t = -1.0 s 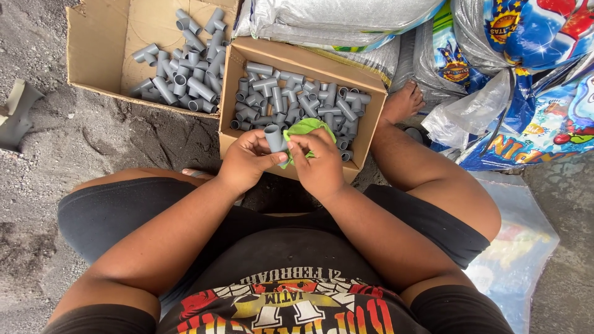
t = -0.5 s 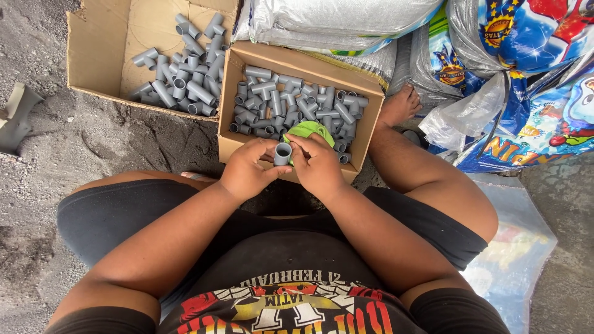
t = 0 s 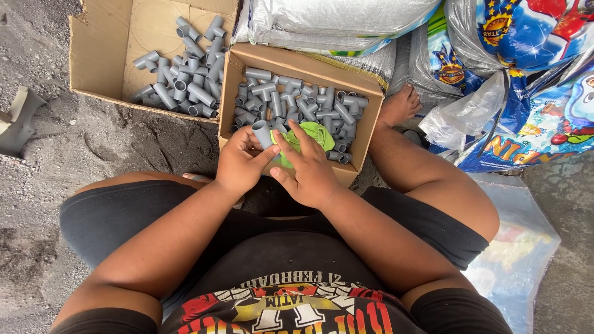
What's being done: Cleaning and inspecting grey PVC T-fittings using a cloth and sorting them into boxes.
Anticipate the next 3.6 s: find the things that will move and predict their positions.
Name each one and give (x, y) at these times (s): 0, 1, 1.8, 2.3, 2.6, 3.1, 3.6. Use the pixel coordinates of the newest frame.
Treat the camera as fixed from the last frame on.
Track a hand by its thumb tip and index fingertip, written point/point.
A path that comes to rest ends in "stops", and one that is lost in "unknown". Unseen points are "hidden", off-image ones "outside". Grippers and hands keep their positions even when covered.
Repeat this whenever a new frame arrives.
grey PVC T-fitting: (264, 135) (276, 133) (314, 115) (340, 106) (356, 115) (322, 115) (288, 113)
green cloth: (309, 140) (308, 136) (309, 153) (336, 141) (346, 146) (323, 143) (306, 132)
left hand: (277, 147)/(265, 136) (274, 131)/(282, 134) (315, 128)/(311, 107) (348, 119)/(333, 101) (360, 132)/(353, 108) (327, 127)/(315, 111) (296, 122)/(289, 114)
right hand: (274, 169)/(275, 133) (285, 174)/(286, 134) (310, 143)/(320, 119) (359, 120)/(360, 106) (371, 116)/(371, 110) (324, 126)/(331, 98) (286, 141)/(296, 104)

